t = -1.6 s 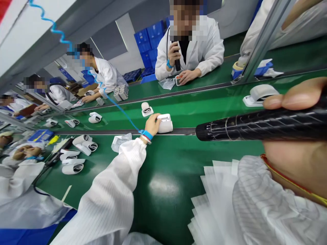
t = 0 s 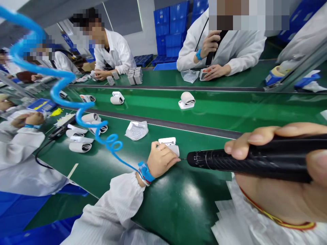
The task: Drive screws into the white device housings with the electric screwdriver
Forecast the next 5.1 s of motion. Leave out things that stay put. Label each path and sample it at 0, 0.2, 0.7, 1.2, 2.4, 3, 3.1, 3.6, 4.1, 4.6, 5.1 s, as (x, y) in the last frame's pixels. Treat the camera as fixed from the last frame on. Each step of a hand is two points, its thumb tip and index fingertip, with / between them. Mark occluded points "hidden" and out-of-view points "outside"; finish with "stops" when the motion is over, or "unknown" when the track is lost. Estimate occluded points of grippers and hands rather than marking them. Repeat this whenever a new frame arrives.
black electric screwdriver: (261, 159) (255, 157) (249, 159) (261, 157) (271, 147) (275, 149) (268, 148) (232, 127) (237, 127) stops
white device with grey cuff: (170, 146) (170, 146) (170, 146) (173, 151) (187, 168) (187, 168) (188, 167) (181, 130) (280, 94) stops
left hand: (180, 159)/(176, 159) (181, 160)/(177, 160) (181, 161)/(178, 162) (174, 165)/(172, 137) (186, 175)/(188, 153) (186, 175)/(188, 153) (186, 176)/(187, 151) (183, 141)/(172, 120) (178, 122)/(175, 115) (140, 133)/(139, 133) (148, 133)/(148, 132)
right hand: (322, 151)/(288, 134) (281, 147)/(266, 135) (269, 155)/(258, 140) (325, 153)/(300, 134) (243, 139)/(243, 132) (232, 142)/(237, 134) (240, 139)/(241, 132) (214, 120)/(217, 124) (217, 119)/(220, 122) (214, 121)/(217, 124) (218, 121)/(219, 124)

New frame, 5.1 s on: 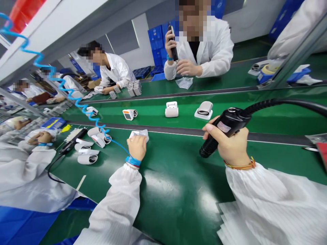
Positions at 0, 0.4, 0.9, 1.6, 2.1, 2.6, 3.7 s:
black electric screwdriver: (223, 130) (249, 131) (254, 130) (275, 122) hidden hidden (206, 100)
white device with grey cuff: (130, 114) (130, 114) (130, 114) (156, 114) (154, 162) (148, 164) (175, 138)
left hand: (149, 140)/(149, 140) (195, 158)/(190, 157) (194, 151)/(187, 136) (157, 116)/(152, 117) (174, 166)/(176, 155) (174, 171)/(175, 150) (195, 172)/(190, 151)
right hand: (206, 124)/(208, 127) (232, 121)/(229, 122) (235, 120)/(233, 121) (265, 108)/(257, 111) unknown

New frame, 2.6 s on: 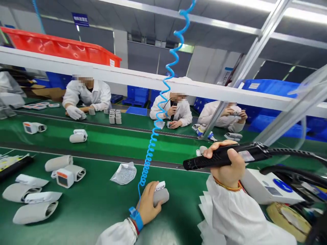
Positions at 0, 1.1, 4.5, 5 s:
black electric screwdriver: (227, 157) (195, 155) hidden hidden
white device with grey cuff: (160, 194) (174, 171) (175, 139) (175, 139)
left hand: (158, 203)/(159, 182) (177, 200)/(171, 181) (174, 198)/(173, 181) (124, 173)/(121, 174)
right hand: (230, 151)/(223, 146) (200, 158)/(194, 152) unknown

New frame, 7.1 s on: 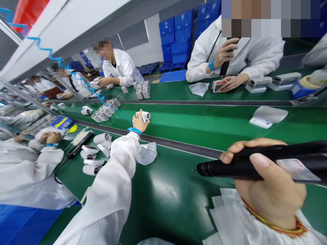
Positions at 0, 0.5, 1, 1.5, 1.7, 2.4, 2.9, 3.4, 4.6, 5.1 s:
black electric screwdriver: (266, 165) (282, 168) (246, 185) (225, 177) (224, 175) (224, 173) (224, 173) hidden (222, 149) (223, 149)
white device with grey cuff: (144, 117) (160, 123) (175, 178) (176, 179) (176, 180) (175, 181) (176, 181) (169, 159) (186, 121) (186, 121)
left hand: (149, 122)/(141, 112) (156, 121)/(154, 122) (190, 194)/(184, 174) (193, 193)/(190, 169) (195, 194)/(191, 171) (196, 194)/(193, 172) (196, 194)/(193, 172) (186, 173)/(176, 148) (150, 155)/(148, 157) (158, 155)/(157, 157)
right hand: (248, 154)/(250, 146) (278, 156)/(272, 147) (273, 185)/(258, 166) (236, 176)/(233, 161) (230, 173)/(227, 160) (216, 170)/(218, 159) (211, 175)/(212, 160) unknown

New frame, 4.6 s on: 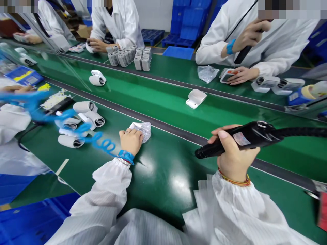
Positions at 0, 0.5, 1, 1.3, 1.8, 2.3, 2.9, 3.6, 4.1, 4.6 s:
black electric screwdriver: (238, 140) (238, 139) (243, 139) (236, 149) (224, 151) (225, 150) (221, 149) (218, 150) stops
left hand: (143, 135)/(140, 137) (153, 136)/(150, 137) (188, 154)/(185, 155) (185, 157)/(179, 154) (185, 160)/(179, 156) (184, 160)/(179, 158) (183, 163)/(176, 161) (183, 145)/(182, 145) (179, 142)/(179, 142) (178, 144)/(178, 135)
right hand: (219, 130)/(221, 131) (222, 131)/(224, 131) (223, 143)/(220, 129) (245, 140)/(236, 141) (232, 139)/(225, 143) (230, 140)/(224, 141) (225, 138)/(219, 139) (222, 138)/(218, 141) stops

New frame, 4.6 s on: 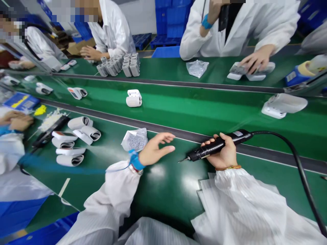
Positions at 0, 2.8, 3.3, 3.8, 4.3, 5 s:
black electric screwdriver: (218, 146) (277, 170) (278, 155) (231, 142) (230, 142) (227, 143)
white device with grey cuff: (134, 99) (199, 201) (196, 198) (178, 110) (186, 95) (186, 95)
left hand: (174, 147)/(174, 137) (197, 214)/(196, 185) (192, 215)/(193, 179) (177, 104)/(177, 105) (161, 114)/(157, 106) (136, 140)/(133, 140)
right hand: (219, 132)/(217, 136) outside/(260, 168) (289, 165)/(258, 159) (232, 130)/(226, 134) (231, 130)/(225, 134) (226, 131)/(221, 136)

